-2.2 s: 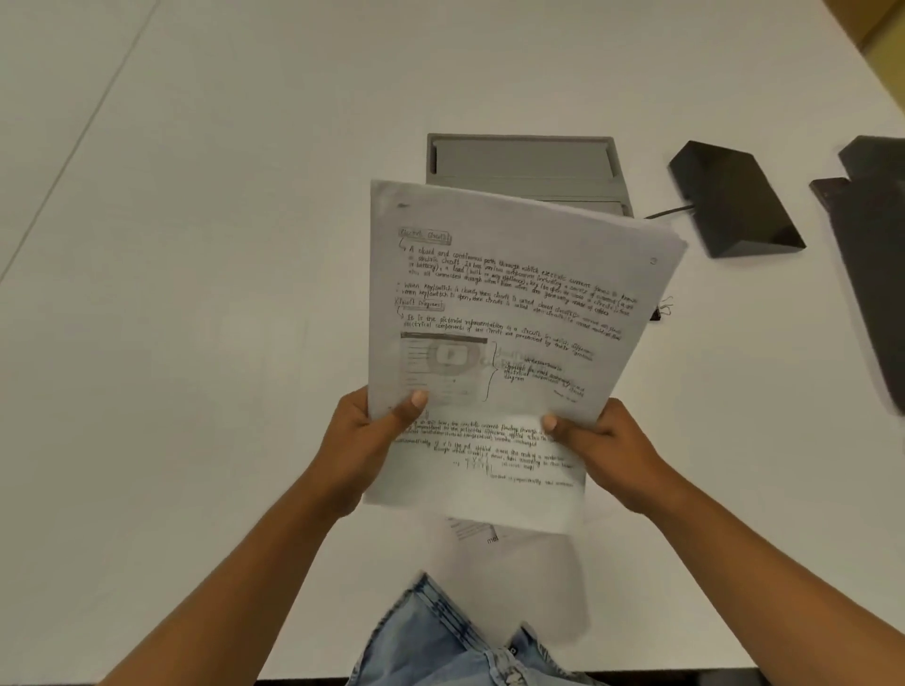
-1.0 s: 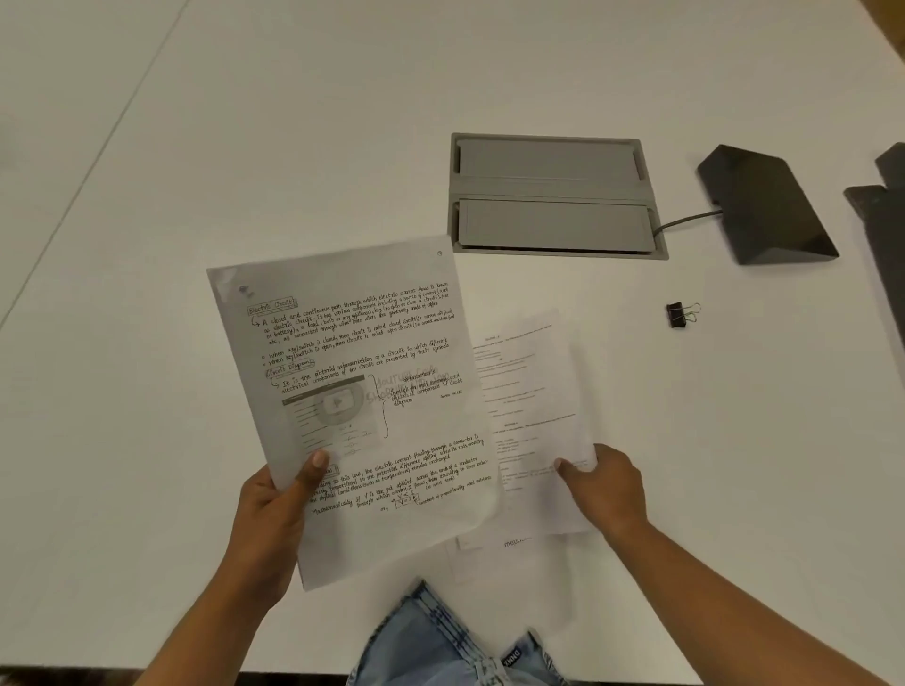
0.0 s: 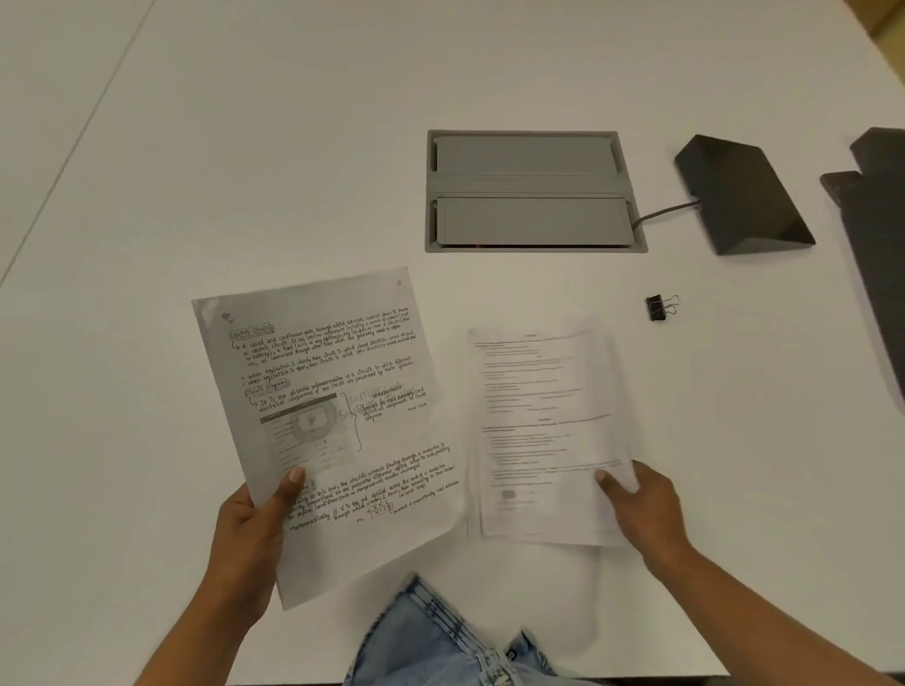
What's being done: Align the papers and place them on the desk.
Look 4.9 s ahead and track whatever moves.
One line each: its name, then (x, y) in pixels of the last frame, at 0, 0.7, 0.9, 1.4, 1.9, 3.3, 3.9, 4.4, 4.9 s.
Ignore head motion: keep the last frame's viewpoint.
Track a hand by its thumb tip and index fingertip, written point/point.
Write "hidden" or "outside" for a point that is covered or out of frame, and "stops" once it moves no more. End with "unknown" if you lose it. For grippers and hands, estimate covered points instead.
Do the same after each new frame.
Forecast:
printed question sheets: (549, 436) (576, 430) (579, 431) (592, 422) (627, 397) (494, 342) (487, 394) (499, 378) (481, 368)
left hand: (305, 471)/(312, 459) (307, 466)/(312, 457) (314, 464)/(319, 454) (321, 464)/(326, 456) (322, 460)/(327, 452) (439, 409)/(443, 380) (430, 380)/(422, 339) (434, 386)/(431, 361) (440, 398)/(440, 377)
right hand: (599, 467)/(600, 464) (641, 469)/(649, 458) (642, 471)/(650, 459) (660, 465)/(661, 460) (673, 460)/(673, 446) (527, 399)/(538, 374) (530, 401)/(541, 358) (530, 398)/(535, 374) (538, 400)/(523, 387)

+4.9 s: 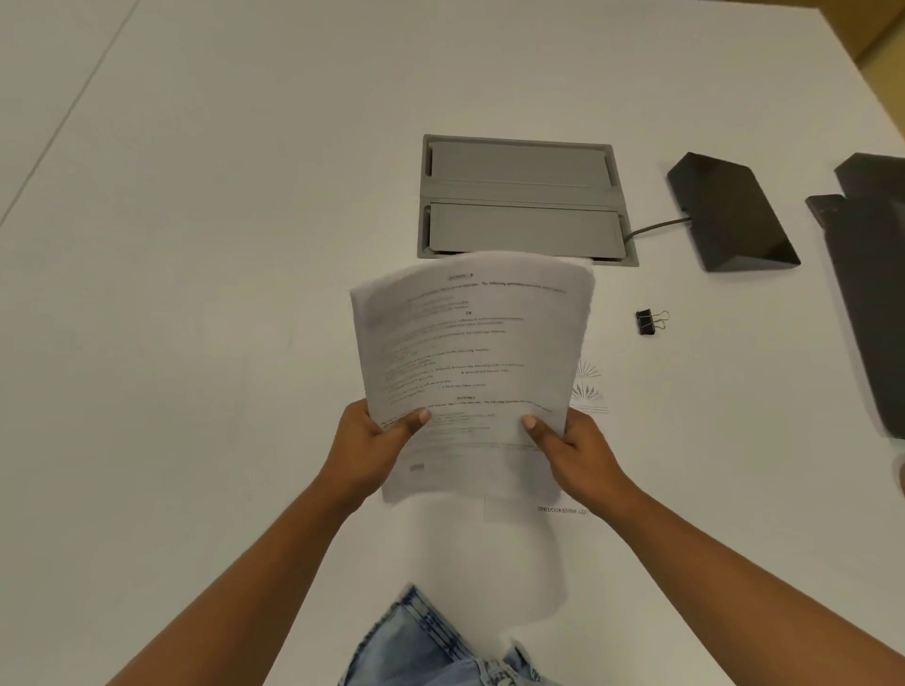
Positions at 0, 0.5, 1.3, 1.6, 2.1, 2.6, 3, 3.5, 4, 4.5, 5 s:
printed question sheets: (471, 379) (455, 397) (350, 434) (376, 438) (364, 417) hidden hidden hidden hidden hidden hidden
printed paper with eye diagrams: (573, 417) (573, 417) (576, 423) (562, 404) (477, 413) (498, 357) (510, 345) (515, 349) (515, 337) (541, 341) (562, 299)
left hand: (429, 411)/(429, 389) (403, 439)/(409, 430) (309, 480)/(312, 474) (331, 479)/(337, 472) (377, 453)/(402, 434) (437, 344)/(440, 325) (456, 295)/(463, 295) (463, 314)/(483, 304) (475, 367)/(473, 350) (479, 379)/(477, 353) (518, 308)/(512, 265)
right hand: (527, 415)/(512, 400) (592, 407)/(603, 416) (625, 437)/(617, 436) (605, 438)/(588, 421) (545, 423)/(521, 417) (542, 385)/(540, 353) (553, 352)/(557, 328) (546, 383)/(558, 344) (534, 380)/(540, 350) (565, 386)/(563, 368) (572, 335)/(586, 293)

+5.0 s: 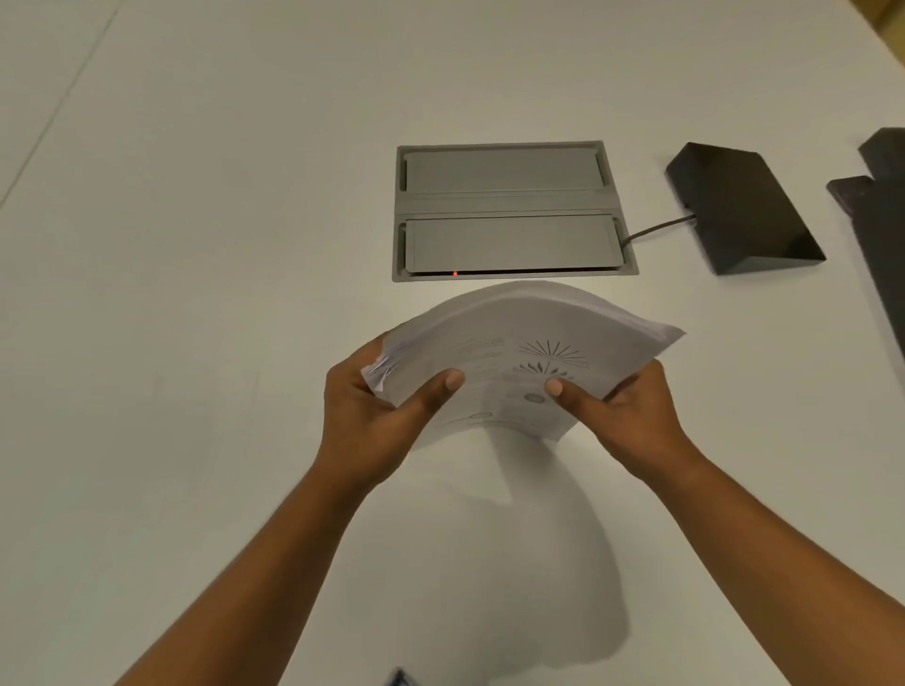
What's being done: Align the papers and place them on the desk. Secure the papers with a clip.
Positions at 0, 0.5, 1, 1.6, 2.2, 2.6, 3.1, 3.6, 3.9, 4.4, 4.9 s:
printed paper with eye diagrams: (512, 361) (507, 379) (503, 385) (516, 371) (498, 393) (493, 433) (493, 442) (490, 422) (489, 416) stops
black binder clip: (652, 336) (652, 336) (652, 336) (652, 336) (652, 336) (652, 336) (652, 336) (652, 336) (646, 335) (605, 318) (498, 308)
left hand: (468, 364)/(453, 315) (367, 332)/(440, 317) (397, 350)/(420, 307) (459, 388)/(448, 343) (436, 372)/(437, 351) (443, 354)/(447, 360) (441, 341)/(433, 327) (434, 336)/(445, 336) stops
right hand: (547, 382)/(561, 331) (550, 395)/(558, 347) (548, 400)/(556, 350) (535, 413)/(538, 374) (540, 449)/(528, 414) (525, 421)/(521, 412) (537, 417)/(526, 407) (535, 407)/(531, 405) (644, 322)/(661, 324) (604, 312)/(613, 314) (498, 312)/(504, 288)

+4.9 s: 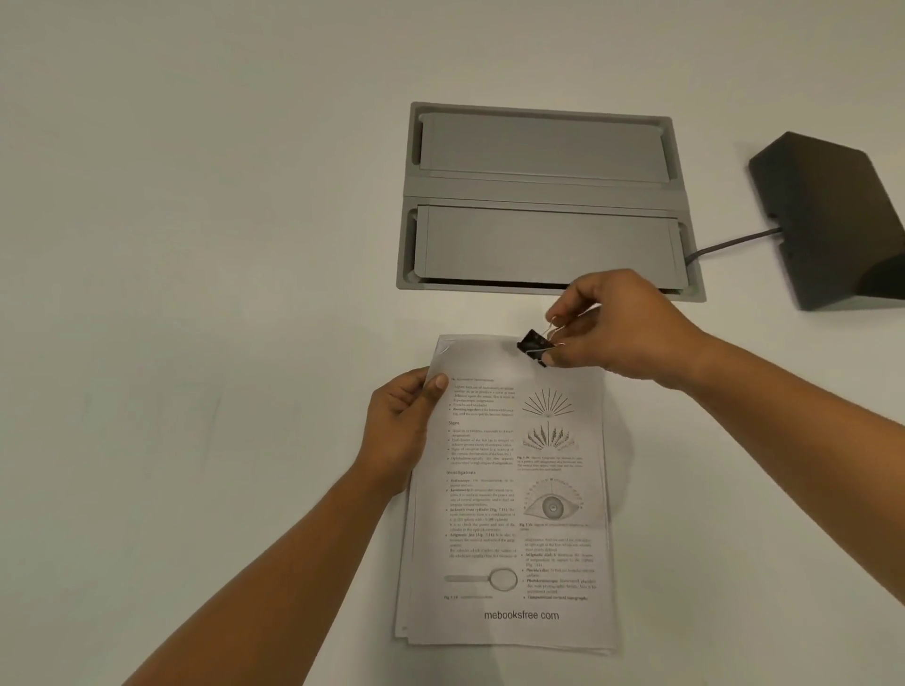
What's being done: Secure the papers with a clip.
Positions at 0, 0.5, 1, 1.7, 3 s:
printed paper with eye diagrams: (512, 488) (514, 490) (515, 494) (523, 487) (495, 453)
black binder clip: (536, 347) (499, 339) (477, 348) (449, 342) (436, 329)
left hand: (446, 379)/(459, 373) (448, 380)/(461, 374) (448, 382)/(460, 373) (431, 390)/(441, 380) (420, 500)/(396, 455)
right hand: (540, 360)/(549, 326) (509, 347)/(519, 325) (482, 354)/(479, 320) (596, 455)/(578, 443) (559, 480)/(585, 452)

